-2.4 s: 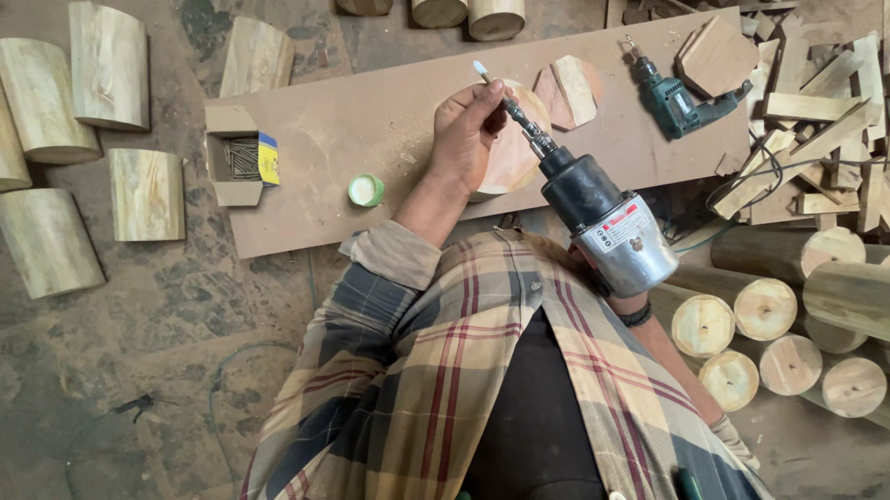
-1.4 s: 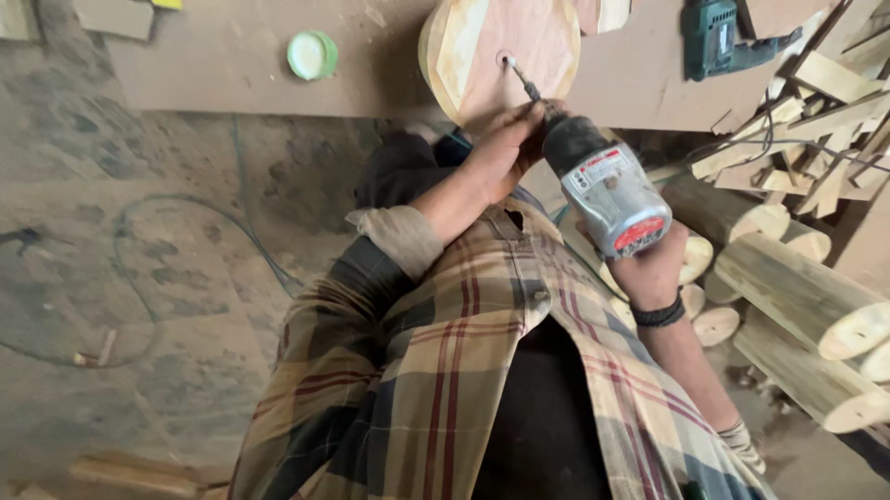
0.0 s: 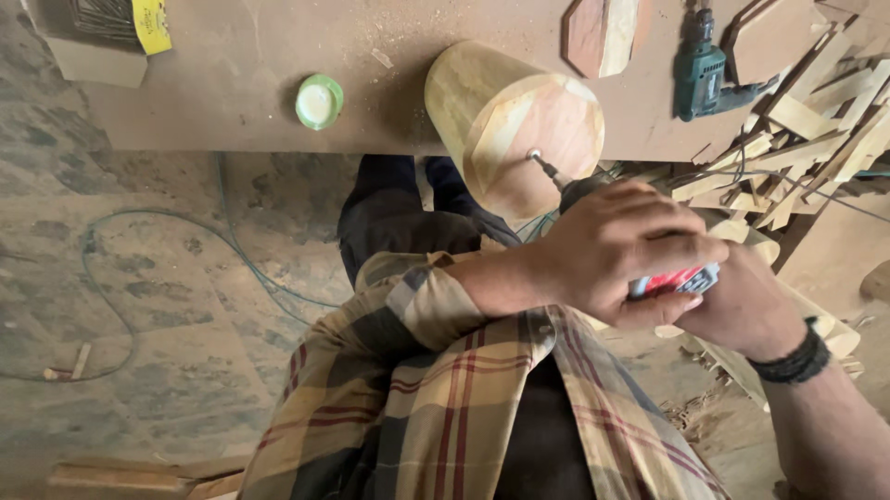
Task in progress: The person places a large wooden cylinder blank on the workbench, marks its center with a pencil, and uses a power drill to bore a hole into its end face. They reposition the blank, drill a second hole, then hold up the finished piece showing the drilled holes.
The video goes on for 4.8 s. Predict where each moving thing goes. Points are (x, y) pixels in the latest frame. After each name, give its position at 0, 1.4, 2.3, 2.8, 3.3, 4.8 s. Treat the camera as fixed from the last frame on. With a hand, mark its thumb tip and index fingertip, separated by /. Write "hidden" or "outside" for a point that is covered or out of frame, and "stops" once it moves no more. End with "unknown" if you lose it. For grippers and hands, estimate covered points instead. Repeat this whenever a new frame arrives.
silver and red pneumatic driver: (642, 257) (614, 285) (610, 282) (610, 278) (605, 280) (612, 279)
left hand: (696, 302)/(722, 255) (676, 357)/(690, 316) (679, 342)/(693, 311) (681, 322)/(696, 307) (674, 323)/(695, 310) (679, 329)/(697, 307)
right hand: (660, 297)/(657, 269) (647, 348)/(636, 295) (645, 350)/(636, 297) (646, 343)/(643, 296) (643, 341)/(643, 303) (656, 341)/(649, 299)

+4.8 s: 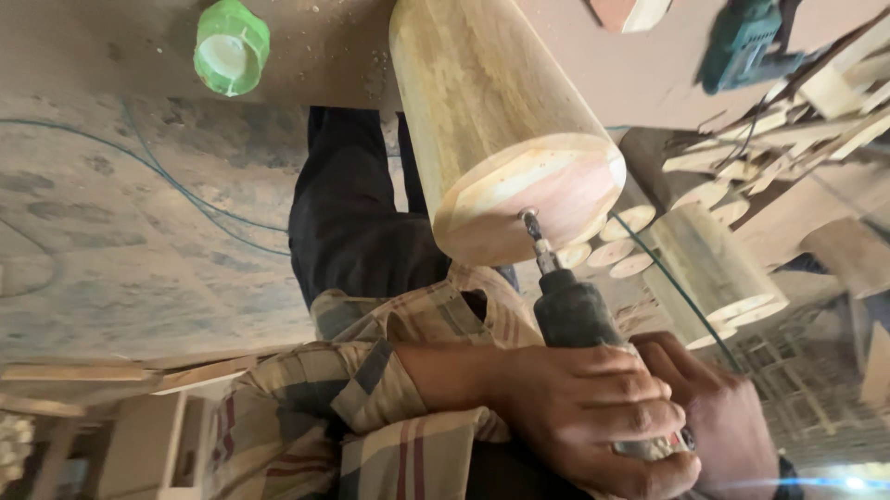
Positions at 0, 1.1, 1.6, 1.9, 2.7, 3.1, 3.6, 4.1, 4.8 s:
silver and red pneumatic driver: (595, 350) (652, 365) (633, 313) (667, 292) (642, 273) (608, 235) (613, 228) (600, 251) (637, 226)
left hand: (661, 479)/(688, 467) (702, 498)/(741, 483) (699, 468)/(750, 439) (676, 377)/(733, 326) (634, 309)/(683, 253) (610, 279)/(648, 220) (620, 264)/(655, 208) (613, 283)/(644, 225) (480, 92)/outside
right hand: (625, 405)/(626, 355) (728, 384)/(714, 372) (660, 388)/(665, 354) (651, 298)/(673, 256) (586, 291)/(743, 250) (558, 256)/(582, 229) (559, 244)/(575, 222) (554, 264)/(575, 247) (593, 253)/(596, 250)

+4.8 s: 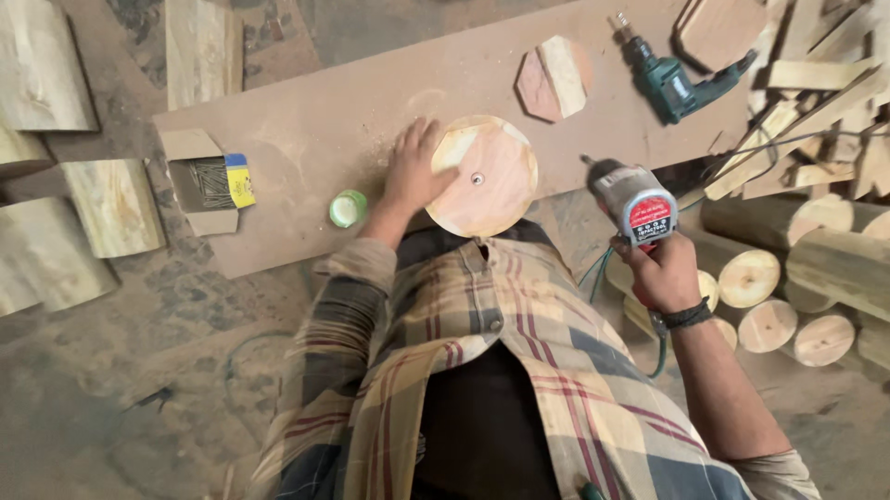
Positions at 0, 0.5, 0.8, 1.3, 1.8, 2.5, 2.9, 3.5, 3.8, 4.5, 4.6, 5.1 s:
silver and red pneumatic driver: (636, 204) (620, 146) (602, 138) (586, 156) stops
large wooden cylinder: (478, 175) (470, 181) (465, 181) (468, 178) (471, 182) (471, 181) (473, 179) (466, 171) (464, 152) (463, 143) stops
octagonal wooden block: (555, 79) (555, 79) (555, 79) (555, 79) (555, 79) (555, 79) (555, 79) (545, 85) (535, 109) (551, 99) (545, 106) (596, 14)
left hand: (462, 161)/(439, 109) (463, 206)/(417, 150) (457, 201)/(412, 157) (447, 151)/(423, 129) (450, 140)/(426, 119) (451, 140)/(423, 119) (474, 175)/(433, 119) (464, 207)/(427, 149) (465, 134)/(476, 96) (397, 128)/(401, 111) (398, 126)/(401, 109) (398, 133)/(403, 117)
right hand: (616, 243)/(627, 246) (612, 163)/(633, 150) (576, 151)/(608, 132) (469, 208)/(462, 171) (445, 226)/(454, 185) (487, 197)/(482, 163) (571, 132)/(573, 126) (529, 91)/(577, 30) (533, 87)/(564, 75) (572, 105)/(602, 44) (555, 95)/(587, 45) (573, 5)/outside

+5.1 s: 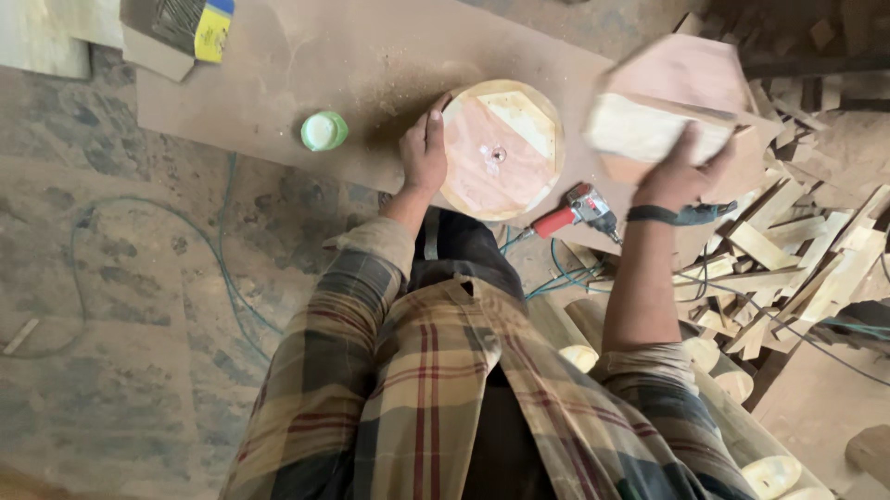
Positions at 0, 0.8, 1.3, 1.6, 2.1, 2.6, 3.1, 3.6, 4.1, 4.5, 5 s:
large wooden cylinder: (495, 150) (493, 156) (496, 159) (498, 161) (502, 164) (491, 163) (511, 165) (510, 168) (502, 170) (514, 173) (512, 166)
octagonal wooden block: (670, 114) (576, 152) (570, 162) (686, 121) (586, 157) (572, 152) (735, 143) (597, 168) (574, 180) (631, 203) (581, 166)
left hand: (436, 102)/(447, 87) (446, 106)/(450, 89) (453, 107)/(457, 91) (453, 110)/(456, 93) (460, 110)/(464, 99) (460, 109)/(463, 106) (464, 109)/(470, 96) (468, 108)/(475, 96) (459, 108)/(470, 107) (471, 125)/(473, 107) (499, 201)/(497, 176)
right hand: (664, 97)/(720, 90) (627, 127)/(713, 110) (591, 127)/(630, 123) (724, 82)/(730, 97) (612, 118)/(640, 120) (584, 122)/(636, 106) (731, 113)/(737, 131) (639, 136)/(670, 151) (603, 156)/(620, 161) (684, 181)/(640, 164) (612, 156)/(608, 179)

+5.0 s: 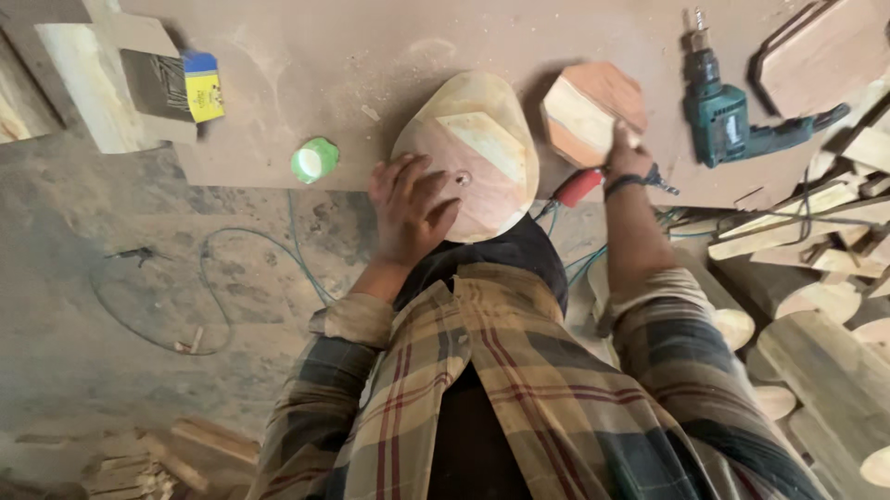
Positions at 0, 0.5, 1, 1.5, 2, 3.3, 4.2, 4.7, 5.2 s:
large wooden cylinder: (463, 160) (465, 157) (473, 152) (456, 164) (475, 223) (593, 448) outside (844, 497) (841, 475)
octagonal wooden block: (592, 112) (579, 81) stops
left hand: (458, 199)/(445, 176) (467, 176)/(463, 170) (458, 190)/(471, 156) (429, 194)/(439, 173) (459, 135)/(447, 89) (614, 371)/(605, 354) (775, 411)/(775, 410) (702, 414)/(692, 393) (631, 418)/(622, 405)
right hand: (615, 99)/(625, 123) (512, 169)/(521, 121) (471, 205)/(475, 163) (440, 162)/(515, 116) (494, 282)/(567, 280) outside outside (831, 489)/outside (843, 475)/outside

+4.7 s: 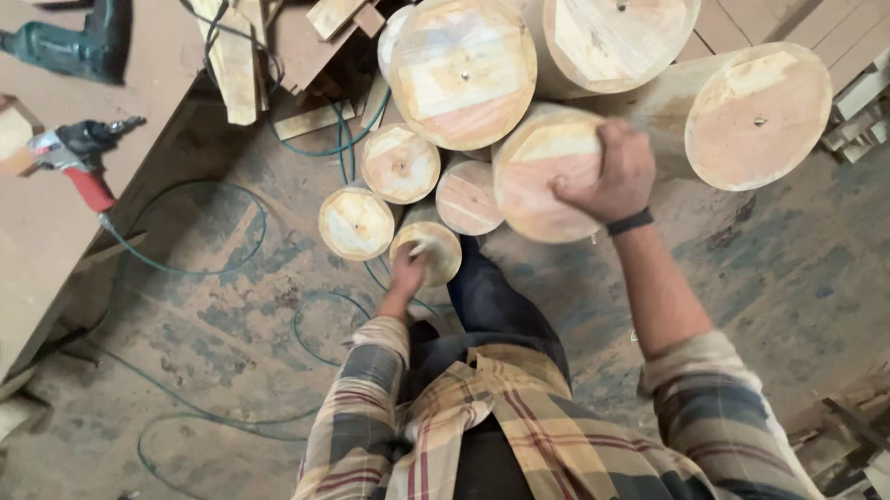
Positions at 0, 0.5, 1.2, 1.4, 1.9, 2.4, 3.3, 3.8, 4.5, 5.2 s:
large wooden cylinder: (556, 172) (560, 152) (494, 207) (494, 207) hidden hidden hidden hidden hidden hidden
left hand: (435, 239)/(422, 230) (396, 307)/(391, 303) (345, 439)/(339, 444) (323, 483)/(326, 482) outside outside outside outside outside outside
right hand: (552, 177)/(597, 126) (569, 149)/(612, 92) (420, 347)/(418, 336) (404, 354)/(406, 349) (222, 436)/(233, 413) (73, 483)/(76, 472) outside outside outside outside

